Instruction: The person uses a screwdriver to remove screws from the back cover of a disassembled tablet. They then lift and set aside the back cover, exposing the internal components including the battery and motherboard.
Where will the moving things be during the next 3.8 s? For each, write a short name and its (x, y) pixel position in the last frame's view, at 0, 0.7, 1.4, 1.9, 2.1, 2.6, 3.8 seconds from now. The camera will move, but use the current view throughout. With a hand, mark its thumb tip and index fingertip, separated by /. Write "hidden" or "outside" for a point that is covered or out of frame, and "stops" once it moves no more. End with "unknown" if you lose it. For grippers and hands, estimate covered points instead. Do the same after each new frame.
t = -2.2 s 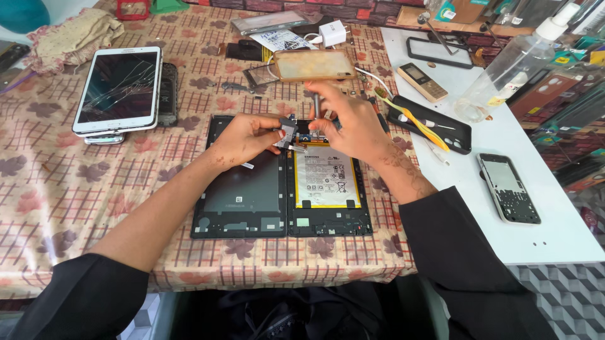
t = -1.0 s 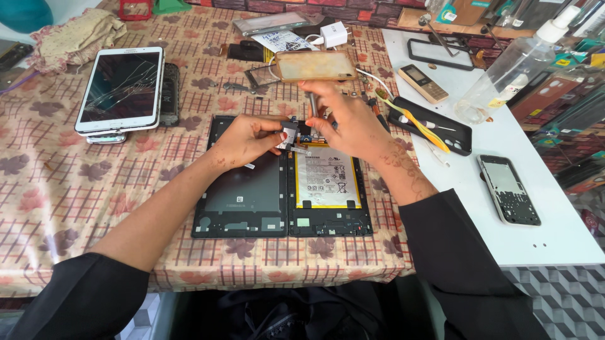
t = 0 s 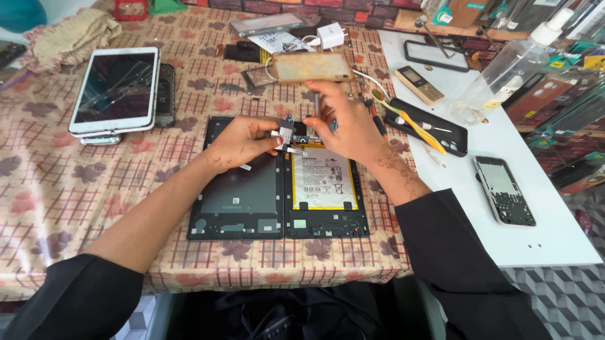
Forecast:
silver precision screwdriver: (318, 110) (332, 103) (352, 125) (348, 153) stops
blue motherboard: (306, 132) (306, 127) (274, 115) (271, 107) (288, 127) (334, 95) hidden
left hand: (281, 143)/(291, 134) (276, 135)/(284, 126) (257, 109)/(252, 99) (249, 100)/(236, 84) (273, 127)/(261, 92) (244, 95)/(235, 77) (230, 117)/(240, 112)
right hand: (307, 123)/(312, 84) (320, 110)/(342, 72) (350, 87)/(352, 68) (335, 101)/(331, 91) (304, 126)/(303, 94) (342, 96)/(344, 75) (314, 117)/(308, 107)

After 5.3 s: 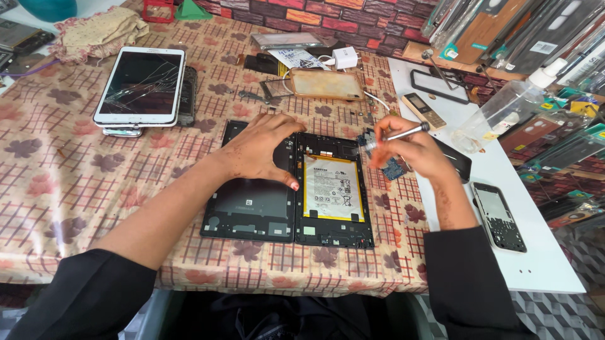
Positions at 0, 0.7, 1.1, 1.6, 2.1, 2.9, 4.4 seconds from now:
silver precision screwdriver: (393, 137) (348, 171) (395, 159) (351, 179) (348, 186) (408, 151) (388, 171)
black tablet back cover: (253, 182) (254, 173) (257, 159) stops
opened tablet body with battery: (333, 189) (328, 168) (333, 160) stops
left hand: (294, 192)/(303, 126) (289, 181)/(293, 105) (291, 163)/(285, 101) (284, 206)/(312, 141) (281, 213)/(309, 174) stops
right hand: (381, 141)/(374, 141) (332, 226)/(334, 166) (372, 147)/(360, 151) (332, 185)/(328, 160) (344, 193)/(327, 168) (402, 156)/(436, 117) (385, 184)/(403, 151)

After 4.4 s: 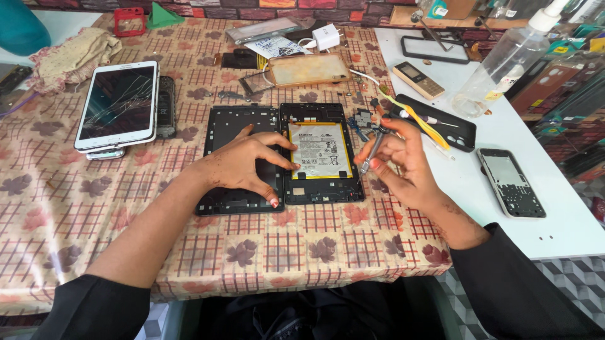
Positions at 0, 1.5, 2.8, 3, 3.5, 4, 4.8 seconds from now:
left hand: (272, 209)/(294, 171) (272, 210)/(295, 172) (273, 210)/(294, 176) (274, 211)/(294, 177) (275, 212)/(294, 177) (289, 196)/(297, 169) (309, 198)/(314, 173)
right hand: (372, 165)/(384, 128) (371, 168)/(384, 123) (376, 158)/(394, 114) (372, 163)/(388, 118) (378, 156)/(395, 114) (383, 154)/(399, 117) (377, 154)/(402, 120)

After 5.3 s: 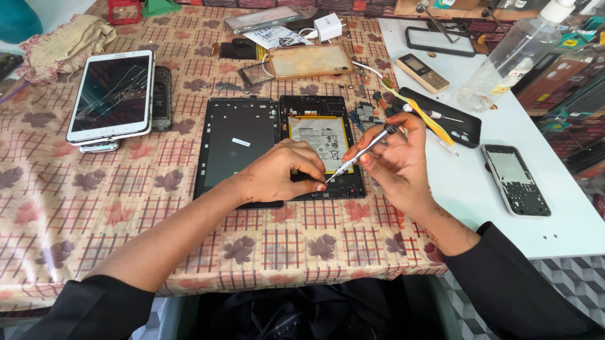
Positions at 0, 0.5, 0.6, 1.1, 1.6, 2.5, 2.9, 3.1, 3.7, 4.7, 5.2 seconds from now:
silver precision screwdriver: (360, 154) (361, 147) (362, 146) (359, 149) (364, 150) (363, 167) (362, 178) (362, 172) (360, 171) stops
left hand: (322, 192)/(320, 186) (268, 145)/(271, 140) (263, 146)/(269, 143) (257, 148)/(264, 143) (258, 148)/(263, 141) (267, 150)/(266, 138) (264, 155)/(259, 145) (263, 156)/(259, 147) (259, 142)/(260, 136) (258, 152)/(258, 144) (255, 150)/(256, 142)
right hand: (363, 157)/(386, 123) (364, 151)/(384, 115) (365, 151)/(385, 115) (357, 156)/(374, 111) (362, 154)/(380, 107) (364, 171)/(372, 126) (359, 188)/(369, 144) (365, 179)/(380, 139) (365, 176)/(375, 137) (366, 170)/(380, 128) (362, 172)/(378, 127)

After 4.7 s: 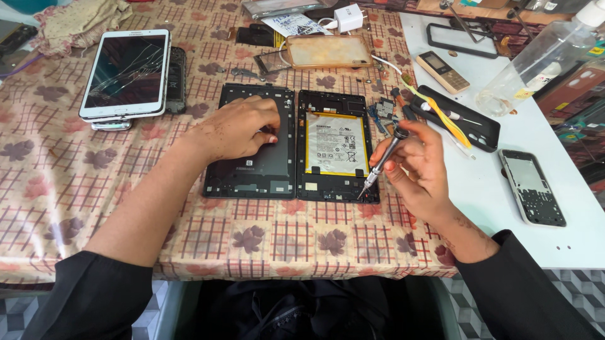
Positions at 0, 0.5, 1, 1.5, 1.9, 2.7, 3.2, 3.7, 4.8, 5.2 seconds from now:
left hand: (272, 142)/(272, 134) (270, 140)/(271, 132) (270, 140)/(270, 132) (272, 143)/(272, 136) (272, 141)/(271, 134) (264, 154)/(261, 134) (268, 155)/(263, 133) (267, 170)/(246, 141) (252, 156)/(233, 125) (262, 129)/(250, 114)
right hand: (384, 169)/(403, 126) (379, 170)/(400, 125) (379, 176)/(395, 131) (380, 170)/(404, 131) (373, 176)/(396, 136) (378, 174)/(396, 133) (374, 179)/(395, 138) (374, 180)/(396, 139) (377, 173)/(395, 132) (375, 178)/(393, 135)

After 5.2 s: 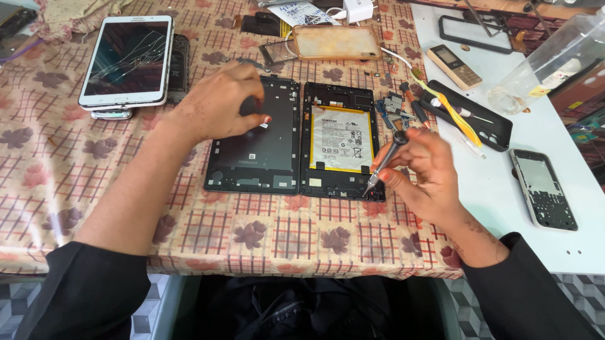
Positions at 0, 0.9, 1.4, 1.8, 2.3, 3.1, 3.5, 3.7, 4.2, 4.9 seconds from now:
left hand: (266, 122)/(254, 105) (321, 186)/(314, 161) (324, 193)/(310, 160) (321, 201)/(310, 159) (310, 158)/(322, 141) (338, 198)/(348, 180) (336, 197)/(347, 180) (336, 194)/(344, 180) (339, 201)/(349, 183) (303, 143)/(305, 138)
right hand: (382, 175)/(403, 131) (393, 166)/(411, 126) (390, 173)/(411, 123) (387, 176)/(412, 128) (387, 176)/(406, 136) (399, 164)/(417, 132) (396, 166)/(414, 132) (396, 166)/(413, 133) (399, 162)/(425, 130) (392, 158)/(415, 128)

